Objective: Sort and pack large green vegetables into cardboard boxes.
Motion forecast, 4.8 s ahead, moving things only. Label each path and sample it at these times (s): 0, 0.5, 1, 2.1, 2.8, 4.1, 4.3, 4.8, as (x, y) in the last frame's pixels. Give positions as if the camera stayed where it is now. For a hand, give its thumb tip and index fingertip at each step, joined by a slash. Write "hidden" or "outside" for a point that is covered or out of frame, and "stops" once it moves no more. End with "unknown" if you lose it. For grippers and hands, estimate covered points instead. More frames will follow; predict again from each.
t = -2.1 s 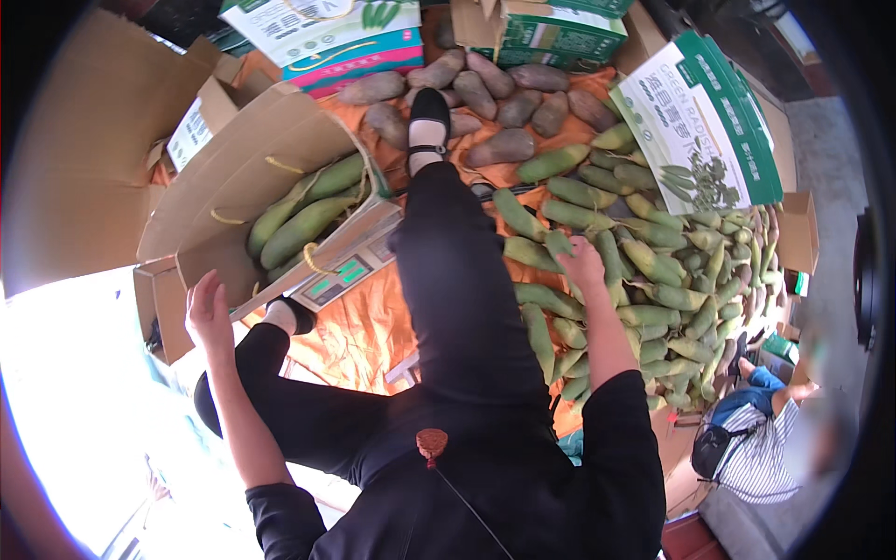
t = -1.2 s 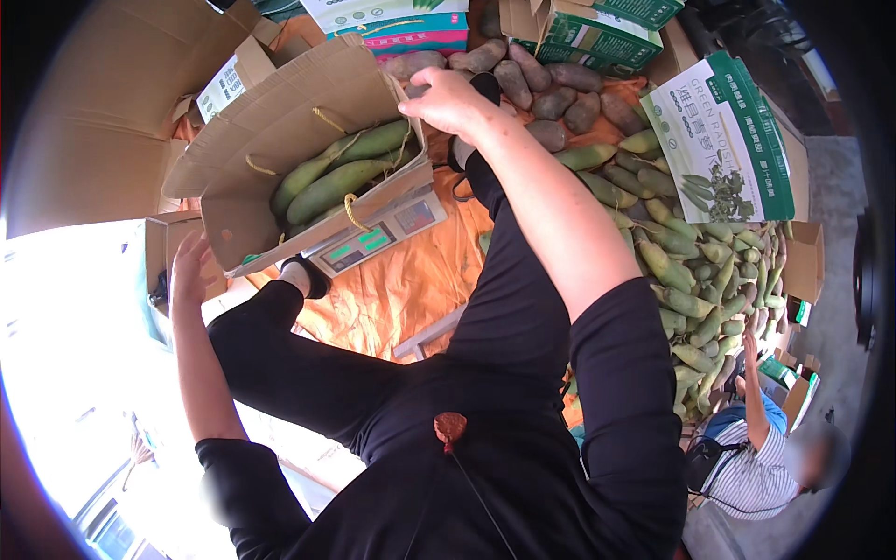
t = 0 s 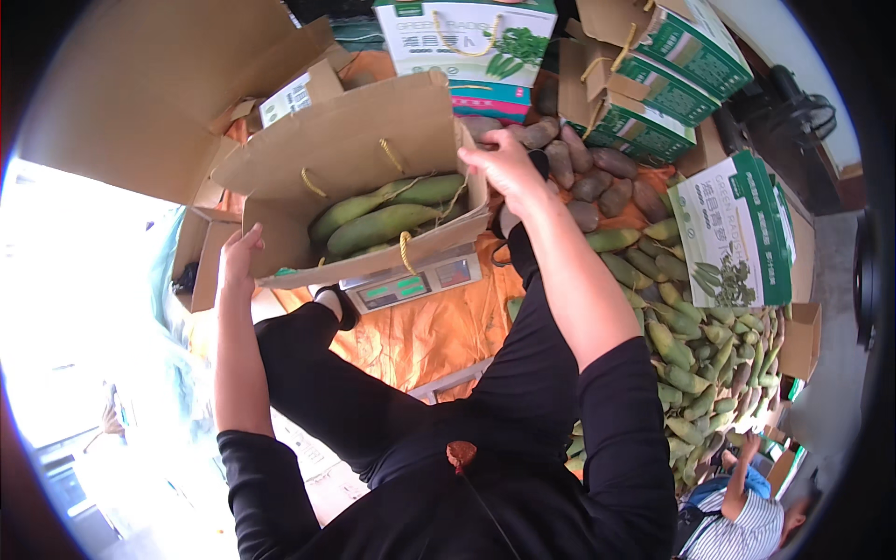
cardboard produce box with yellow rope handles: (364, 196) (249, 246) (251, 456) hidden hidden hidden hidden hidden
green and white cardboard produce box: (731, 235) (731, 235) (731, 235) (731, 235) (725, 233) (645, 252) (640, 248) (653, 222)
left hand: (257, 226)/(257, 239) (151, 319)/(159, 315) (224, 463)/(222, 452) (212, 362)/(206, 344) (278, 390)/(251, 376) (300, 344)/(288, 325) unknown
right hand: (458, 153)/(478, 141) (274, 140)/(294, 118) (261, 403)/(265, 372) (737, 219)/(751, 211) (765, 285)/(773, 290) (669, 296)/(669, 262) (665, 284)/(661, 266) (668, 259)/(661, 257)

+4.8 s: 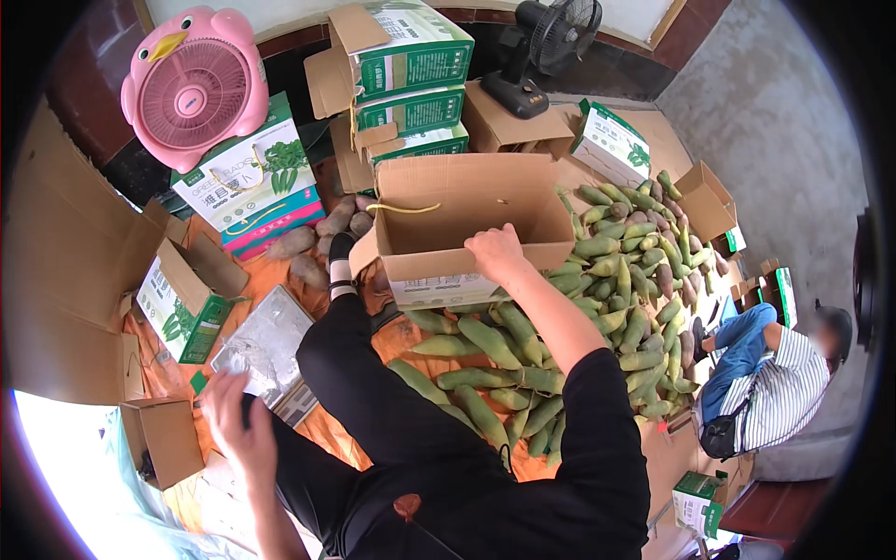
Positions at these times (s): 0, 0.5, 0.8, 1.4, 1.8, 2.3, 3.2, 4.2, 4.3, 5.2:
green and white cardboard produce box: (469, 227) (464, 241) (452, 252) (480, 286) (364, 203) (234, 298) (241, 342) (246, 348) (242, 345) (249, 328)
thick green radish: (487, 340) (487, 340) (487, 340) (487, 340) (487, 340) (487, 340) (494, 343) (467, 302) (435, 278) (337, 319)
left hand: (255, 404)/(244, 378) (419, 321)/(420, 310) (411, 318)/(412, 313) (416, 339)/(416, 338) (298, 293)/(307, 281) (213, 379)/(206, 372) (241, 404)/(233, 381) (246, 405)/(240, 400) (245, 406)/(239, 398) (244, 404)/(240, 391)
right hand: (481, 252)/(475, 254) (498, 307)/(489, 299) (559, 295)/(555, 287) (448, 308)/(445, 304) (504, 241)/(493, 224) (466, 364)/(465, 362) (514, 369)/(524, 351) (482, 329)/(485, 310) (464, 308)/(467, 276) (226, 375)/(224, 368)

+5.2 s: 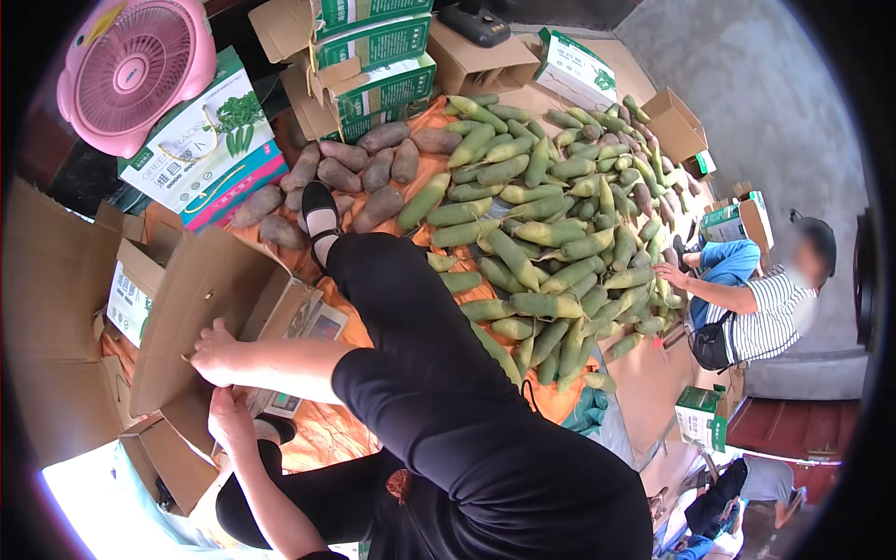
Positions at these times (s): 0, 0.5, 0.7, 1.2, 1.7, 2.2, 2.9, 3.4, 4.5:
green and white cardboard produce box: (224, 315) (213, 341) (214, 334) (213, 345) (215, 342) (216, 349) (220, 325) (220, 328) (215, 340)
thick green radish: (298, 291) (249, 328) stops
dark green radish: (536, 304) (531, 303) (530, 303) (526, 303) (524, 306) (483, 258) (174, 388) hidden hidden
left hand: (240, 400)/(233, 387) (233, 402)/(226, 397) (231, 401)/(223, 392) (227, 404)/(220, 397) (230, 407)/(220, 399) (237, 406)/(229, 400) (236, 403)/(229, 394) (237, 400)/(231, 390) (231, 407)/(224, 403)
right hand: (213, 374)/(210, 367) (389, 214)/(384, 197) (479, 263)/(477, 260) (540, 315)/(540, 306) (544, 311)/(540, 297) (506, 278)/(503, 248) (185, 377)/(172, 370) (200, 367)/(199, 366) (503, 256)/(511, 241)

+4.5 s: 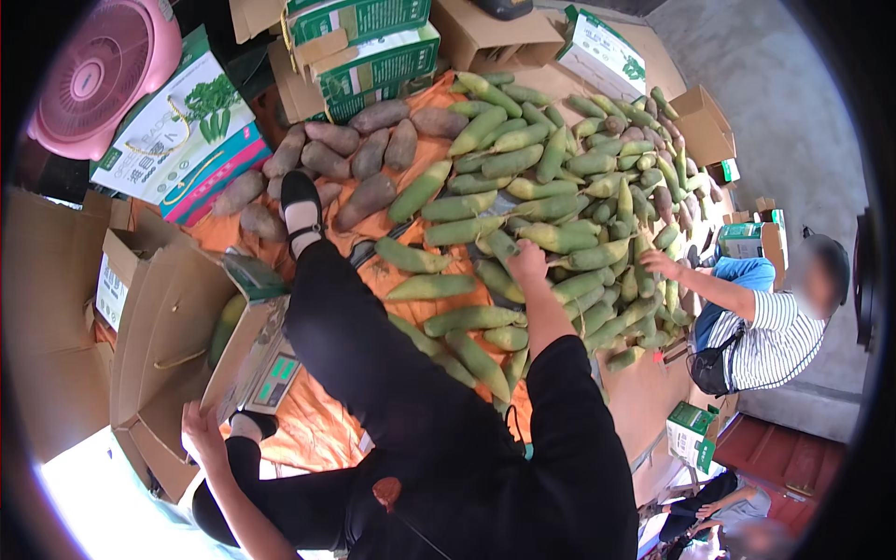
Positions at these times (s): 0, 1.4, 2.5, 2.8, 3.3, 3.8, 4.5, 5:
long green radish with a thin root: (504, 251) (496, 269) (224, 322) stops
short green radish: hidden hidden (511, 262) (511, 262) (511, 262) (515, 252) (492, 250) (468, 260)
right hand: (510, 259)/(521, 242) (487, 298)/(505, 283) (205, 354)/(203, 344) (170, 350)/(163, 340) (464, 241)/(470, 236) (468, 251)/(481, 242) (493, 246)/(490, 243) (520, 243)/(511, 247)

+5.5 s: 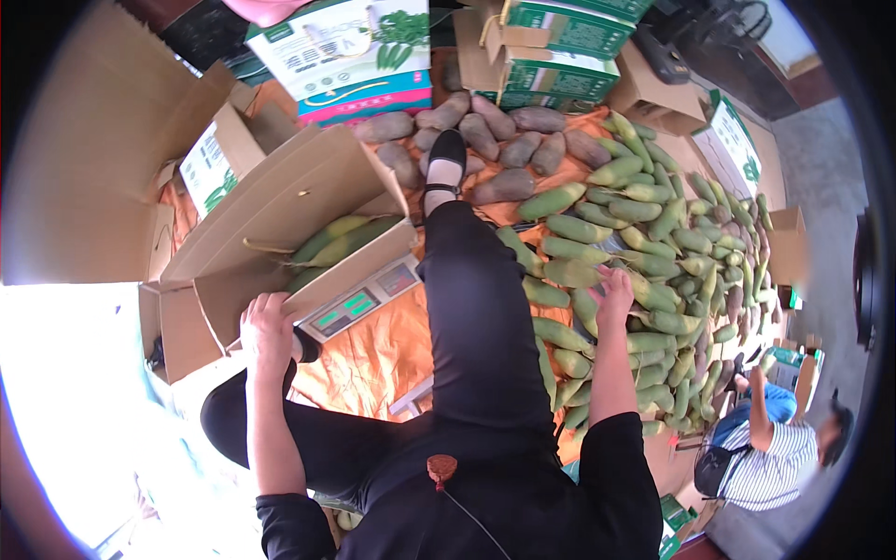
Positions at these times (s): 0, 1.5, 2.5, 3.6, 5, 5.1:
green and white cardboard produce box: (294, 238) (293, 243) (278, 245) (284, 241) (272, 242) (272, 242)
short green radish: (571, 273) (293, 269) (293, 269) (293, 269) hidden hidden
long tapered green radish: (545, 294) (545, 294) (525, 291) (539, 204) (335, 227) (335, 227)
left hand: (291, 318)/(285, 298) (278, 315)/(278, 305) (279, 324)/(269, 293) (283, 324)/(278, 301) (274, 315)/(267, 301) (274, 316)/(267, 301)
right hand: (618, 269)/(608, 269) (438, 152)/(428, 135) (521, 291)/(519, 280) (534, 222)/(554, 189) (545, 326)/(547, 325) (545, 325)/(546, 325)

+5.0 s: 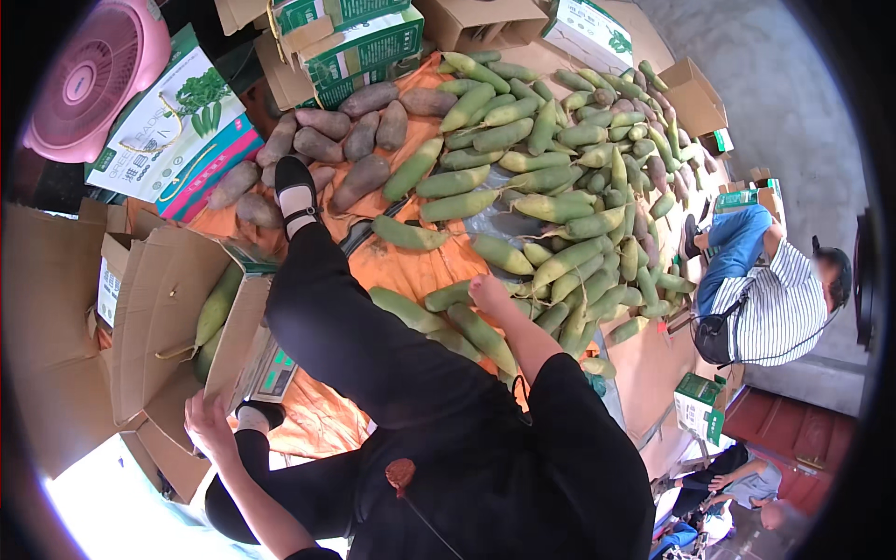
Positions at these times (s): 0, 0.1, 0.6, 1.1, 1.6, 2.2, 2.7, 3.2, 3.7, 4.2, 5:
curved green radish: (407, 235) (407, 235) (407, 235) (407, 235) (405, 227) (421, 224) (327, 159) (191, 379) hidden hidden hidden
left hand: (216, 401)/(204, 392) (216, 401)/(204, 392) (216, 399)/(206, 392) (215, 404)/(207, 399) (217, 400)/(209, 394) (219, 407)/(198, 391) (211, 406)/(195, 395) (208, 408)/(197, 399) (199, 408)/(193, 398) (188, 411)/(185, 403) (191, 408)/(188, 400)
right hand: (469, 288)/(471, 286) (470, 287)/(472, 286) (450, 255)/(449, 253) (441, 237)/(443, 238) (425, 218)/(437, 213) (429, 219)/(435, 204) (375, 133)/(379, 100) (183, 354)/(178, 340) (461, 251)/(461, 240) (519, 330)/(523, 328) (526, 321)/(531, 318)

